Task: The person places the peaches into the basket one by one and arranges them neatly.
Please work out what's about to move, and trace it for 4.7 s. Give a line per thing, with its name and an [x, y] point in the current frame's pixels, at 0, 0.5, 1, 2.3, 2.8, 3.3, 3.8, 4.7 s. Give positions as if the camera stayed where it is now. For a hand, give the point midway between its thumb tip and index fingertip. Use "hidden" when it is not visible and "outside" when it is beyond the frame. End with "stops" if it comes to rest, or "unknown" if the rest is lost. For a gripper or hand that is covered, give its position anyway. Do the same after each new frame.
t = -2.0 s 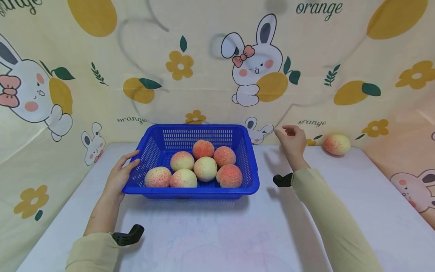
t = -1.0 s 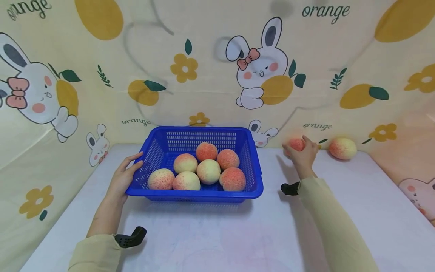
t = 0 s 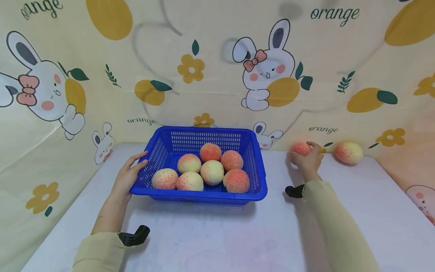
red-pink peach: [300, 150] [295, 152] [291, 152] [266, 128] [253, 120] [239, 118] [224, 121] [198, 132]
right hand: [304, 148] [299, 149] [296, 147] [270, 123] [256, 115] [242, 113] [227, 116] [198, 127]

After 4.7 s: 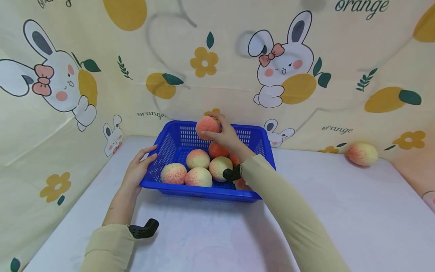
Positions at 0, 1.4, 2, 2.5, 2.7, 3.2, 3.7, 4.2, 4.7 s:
red-pink peach: [208, 128] [201, 140] stops
right hand: [209, 123] [205, 136] [228, 126] [245, 122] [251, 121] [265, 118] [282, 119] [297, 122] [309, 130]

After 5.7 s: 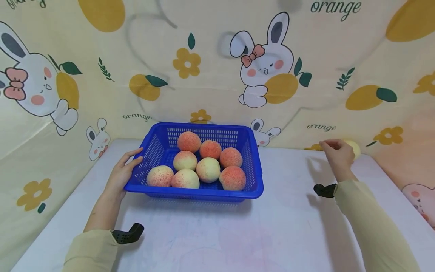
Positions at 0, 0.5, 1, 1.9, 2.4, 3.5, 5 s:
yellow peach with red blush: [349, 149] [349, 149] [346, 150] [344, 150] [344, 152] [320, 154] [294, 152]
right hand: [325, 142] [344, 147] [354, 147] [349, 146] [346, 147] [325, 150] [300, 150]

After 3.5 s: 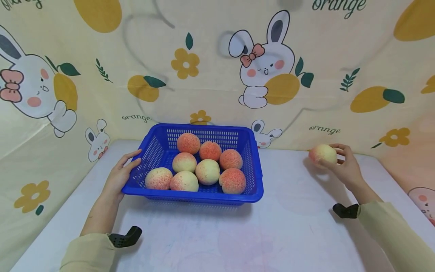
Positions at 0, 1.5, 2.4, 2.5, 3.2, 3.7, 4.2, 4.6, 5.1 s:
yellow peach with red blush: [323, 156] [296, 154] [276, 141] [273, 140] [254, 139] [239, 135] [226, 131] [213, 129] [198, 130]
right hand: [328, 152] [302, 152] [282, 137] [279, 135] [259, 135] [244, 132] [230, 128] [217, 126] [200, 127]

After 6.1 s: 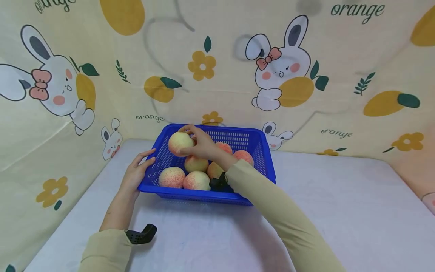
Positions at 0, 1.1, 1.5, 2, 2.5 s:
yellow peach with red blush: [181, 144] [177, 151] stops
right hand: [183, 141] [186, 147] [197, 144] [218, 140] [236, 141]

